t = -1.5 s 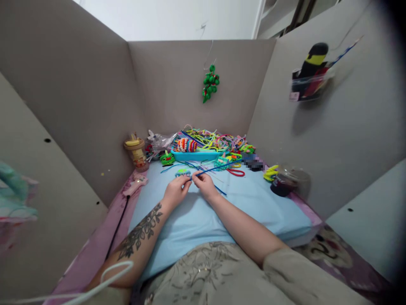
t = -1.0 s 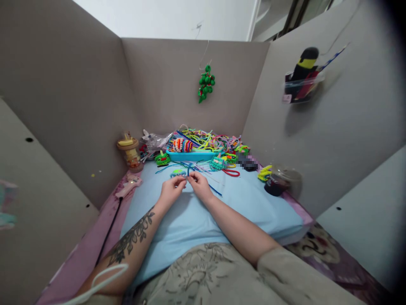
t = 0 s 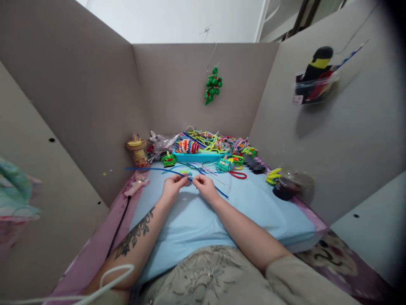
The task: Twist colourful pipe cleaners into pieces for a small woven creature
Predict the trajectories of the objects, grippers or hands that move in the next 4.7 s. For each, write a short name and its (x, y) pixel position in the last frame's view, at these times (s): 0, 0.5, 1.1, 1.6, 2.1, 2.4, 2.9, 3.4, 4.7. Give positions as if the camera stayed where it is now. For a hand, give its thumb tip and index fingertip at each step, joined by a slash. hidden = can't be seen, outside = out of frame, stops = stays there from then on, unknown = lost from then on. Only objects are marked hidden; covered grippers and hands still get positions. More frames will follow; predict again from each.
blue pipe cleaner: (171, 172) (176, 165) (174, 164) (180, 168) (185, 172) (189, 170) (190, 170) (180, 172) (177, 177)
left hand: (188, 178)/(188, 175) (190, 179)/(189, 184) (186, 176)/(185, 183) (193, 185)/(189, 192) (192, 188)/(188, 195) (191, 190)/(190, 196) (190, 182)/(190, 180) (189, 184)/(188, 189) (190, 180)/(190, 183)

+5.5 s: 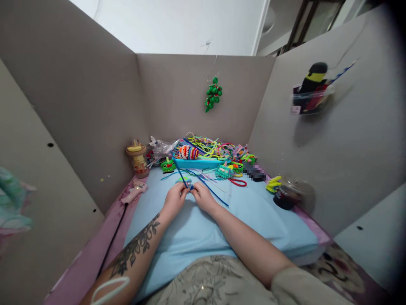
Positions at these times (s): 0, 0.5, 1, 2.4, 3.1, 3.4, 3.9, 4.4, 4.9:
blue pipe cleaner: (184, 180) (191, 179) (180, 177) (182, 184) (183, 185) (182, 185) (183, 183) (183, 184) (183, 189)
left hand: (188, 190)/(189, 192) (188, 191)/(189, 195) (187, 185)/(184, 191) (188, 185)/(187, 191) (190, 190)/(190, 187) (191, 188)/(191, 185) (190, 186)/(190, 184) (191, 185)/(191, 188) (191, 198)/(187, 204)

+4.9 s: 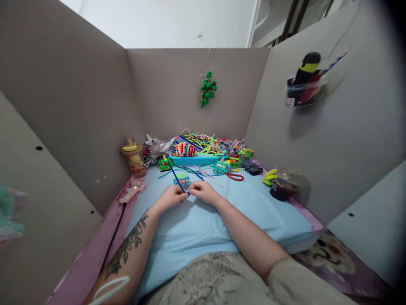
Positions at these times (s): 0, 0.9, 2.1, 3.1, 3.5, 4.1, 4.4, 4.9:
blue pipe cleaner: (181, 186) (184, 182) (185, 182) (185, 184) (186, 186) (184, 188) (186, 181) (188, 181)
left hand: (189, 195)/(185, 201) (189, 185)/(189, 186) (187, 187)/(186, 192) (186, 182)/(184, 187) (190, 189)/(190, 192) (188, 193)/(187, 198) (187, 189)/(186, 191) (190, 191)/(189, 191)
right hand: (189, 191)/(190, 194) (191, 182)/(195, 187) (189, 191)/(187, 193) (190, 186)/(189, 184) (193, 184)/(192, 187) (189, 189)/(187, 189) (191, 185)/(192, 188) (192, 183)/(193, 187)

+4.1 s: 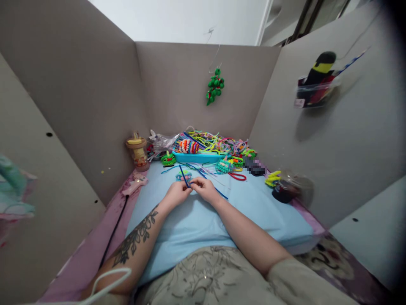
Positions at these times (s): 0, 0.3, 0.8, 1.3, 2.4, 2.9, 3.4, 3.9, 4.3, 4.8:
left hand: (191, 189)/(189, 193) (190, 184)/(189, 186) (193, 186)/(191, 187) (192, 183)/(191, 185) (192, 188)/(190, 194) (191, 181)/(190, 186) (189, 182)/(188, 187) (189, 186)/(187, 191) (185, 177)/(182, 183) (190, 183)/(188, 187)
right hand: (192, 185)/(190, 184) (194, 181)/(195, 184) (195, 178)/(196, 183) (195, 179)/(196, 183) (192, 186)/(195, 188) (192, 182)/(193, 183) (192, 184)/(195, 188) (191, 190)/(193, 194) (190, 186)/(189, 185) (195, 181)/(197, 187)

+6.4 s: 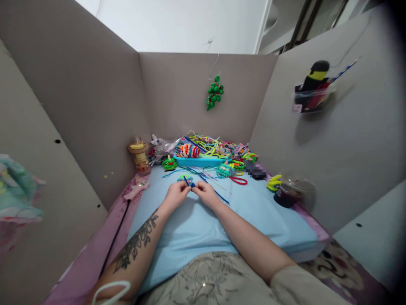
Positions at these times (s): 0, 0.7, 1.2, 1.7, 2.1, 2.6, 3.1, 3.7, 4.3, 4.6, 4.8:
left hand: (190, 188)/(188, 192) (190, 187)/(187, 192) (190, 182)/(187, 188) (192, 184)/(192, 180) (191, 184)/(192, 183) (193, 185)/(194, 182) (191, 183)/(191, 184) (188, 194)/(185, 198) (190, 193)/(189, 198) stops
right hand: (192, 187)/(197, 192) (191, 192)/(191, 195) (193, 186)/(195, 191) (194, 186)/(197, 190) (194, 187)/(197, 190) (194, 187)/(198, 191) (195, 186)/(197, 190) (194, 191)/(194, 195) (193, 189)/(192, 192) stops

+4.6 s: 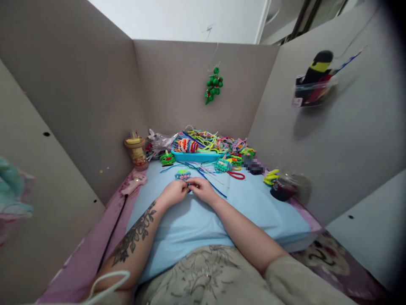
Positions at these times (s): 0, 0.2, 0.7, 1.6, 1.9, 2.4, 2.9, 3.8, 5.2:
blue pipe cleaner: (188, 188) (189, 186) (188, 180) (190, 182) (190, 183) (190, 183) (164, 173) (141, 161) (164, 179)
pink hot glue gun: (134, 184) (134, 184) (134, 184) (134, 184) (134, 184) (134, 184) (134, 184) (149, 176) (180, 181)
left hand: (189, 188)/(187, 193) (189, 188)/(188, 192) (186, 179)/(188, 182) (190, 181)/(192, 180) (190, 181)/(193, 182) (189, 182)/(190, 181) (163, 173)/(161, 172) (140, 161)/(137, 158) (162, 179)/(162, 178)
right hand: (189, 187)/(186, 184) (190, 185)/(189, 185) (190, 183)/(192, 183) (190, 189)/(194, 188) (191, 189)/(194, 189) (191, 185)/(192, 186) (180, 186)/(179, 187) (141, 184)/(140, 187) (179, 191)/(176, 188)

